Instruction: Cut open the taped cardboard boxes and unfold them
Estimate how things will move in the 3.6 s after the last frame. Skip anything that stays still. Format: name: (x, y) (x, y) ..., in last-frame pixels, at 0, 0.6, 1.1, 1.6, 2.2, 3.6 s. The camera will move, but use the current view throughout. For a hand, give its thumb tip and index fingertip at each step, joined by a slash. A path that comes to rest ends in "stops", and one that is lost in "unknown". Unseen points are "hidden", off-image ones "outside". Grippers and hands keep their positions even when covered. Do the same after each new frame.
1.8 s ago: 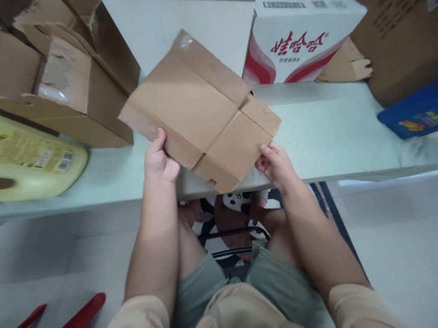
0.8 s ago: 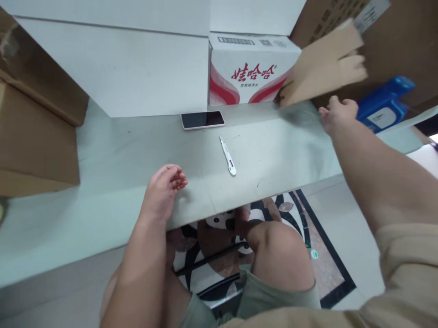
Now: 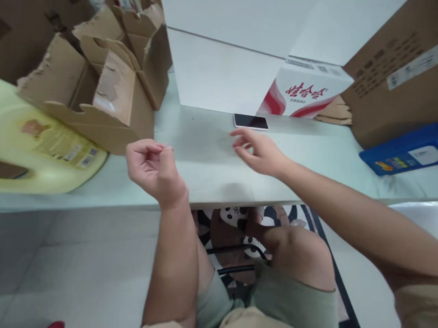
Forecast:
small taped cardboard box with black marks: (92, 98) (93, 125) (232, 145) (216, 166) (216, 164) (206, 107)
left hand: (169, 155)/(160, 156) (74, 187)/(38, 213) (130, 151)/(135, 145) (222, 133)/(214, 131) (231, 150)/(223, 133) (215, 143)/(223, 149)
right hand: (236, 151)/(228, 138) (131, 151)/(113, 147) (249, 182)/(271, 166) (288, 173)/(296, 155) (286, 178)/(272, 173) (299, 171)/(283, 146)

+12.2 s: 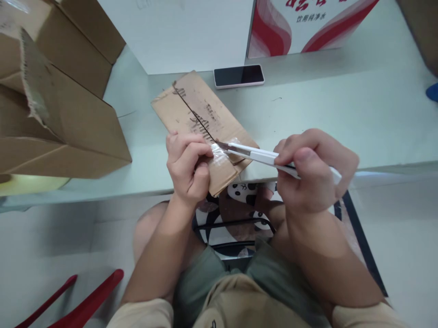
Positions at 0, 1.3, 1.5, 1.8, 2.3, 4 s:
small taped cardboard box with black marks: (204, 129) (212, 129) (212, 129) (213, 129) (212, 129) (185, 116)
white utility knife: (270, 159) (284, 166) (286, 167) (290, 165) (303, 165) (292, 120)
left hand: (205, 159)/(213, 159) (209, 163)/(216, 161) (208, 163)/(214, 161) (208, 163)/(214, 160) (197, 163)/(213, 161) (180, 139)/(152, 115)

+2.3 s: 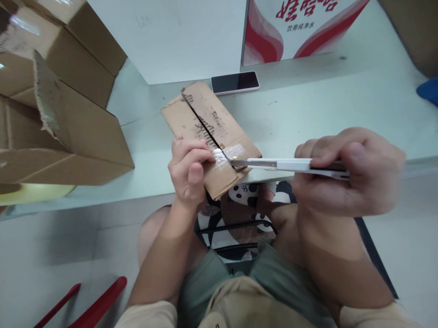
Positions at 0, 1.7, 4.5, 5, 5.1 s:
small taped cardboard box with black marks: (210, 135) (184, 124) hidden (214, 163) (218, 167)
white utility knife: (294, 165) (268, 134) stops
left hand: (196, 167)/(212, 164) (181, 145)/(154, 123) unknown
right hand: (336, 142)/(322, 174) (239, 153)/(242, 140) (290, 119)/(280, 126) (267, 137)/(270, 133) (264, 138)/(263, 130)

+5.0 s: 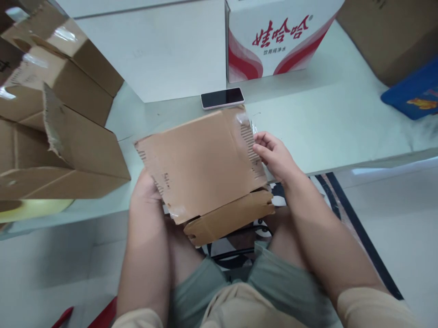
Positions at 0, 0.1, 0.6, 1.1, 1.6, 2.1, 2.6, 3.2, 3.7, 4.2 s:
small taped cardboard box with black marks: (204, 171) (208, 175) (216, 165) (179, 115) (289, 75) outside hidden hidden hidden hidden
small taped cardboard box with torn surface: (60, 153) (60, 153) (60, 153) (60, 153) (60, 153) (60, 153) (60, 153) (5, 168) (185, 169) (218, 157)
left hand: (172, 157)/(176, 157) (179, 161)/(182, 160) (169, 150)/(183, 154) (142, 140)/(142, 138) (143, 135)/(155, 136) (168, 137)/(174, 140) (143, 138)/(150, 141) outside (17, 181)/(69, 160) (175, 135)/(173, 123)
right hand: (248, 146)/(252, 142) (246, 147)/(246, 140) (252, 138)/(263, 130) (271, 128)/(266, 135) (315, 141)/(323, 152) (414, 47)/(420, 56) (282, 120)/(283, 115) (69, 184)/(59, 171) (194, 171)/(221, 144) (254, 169)/(241, 144)

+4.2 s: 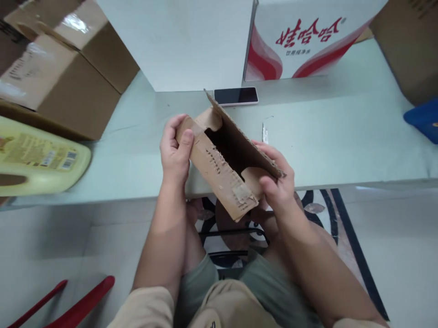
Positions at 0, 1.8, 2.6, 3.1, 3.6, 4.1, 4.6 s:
white utility knife: (265, 134) (265, 134) (265, 134) (265, 139) (315, 132) (328, 174) (315, 220)
left hand: (186, 132)/(184, 118) (203, 137)/(198, 126) (246, 178)/(243, 167) (242, 176)/(244, 168) (224, 174)/(243, 169) (225, 174)/(240, 170) (226, 174)/(239, 171)
right hand: (264, 179)/(253, 150) (262, 179)/(249, 174) (266, 181)/(246, 174) (258, 159)/(259, 153) (305, 143)/(316, 121) (361, 168)/(337, 179) (261, 190)/(250, 191)

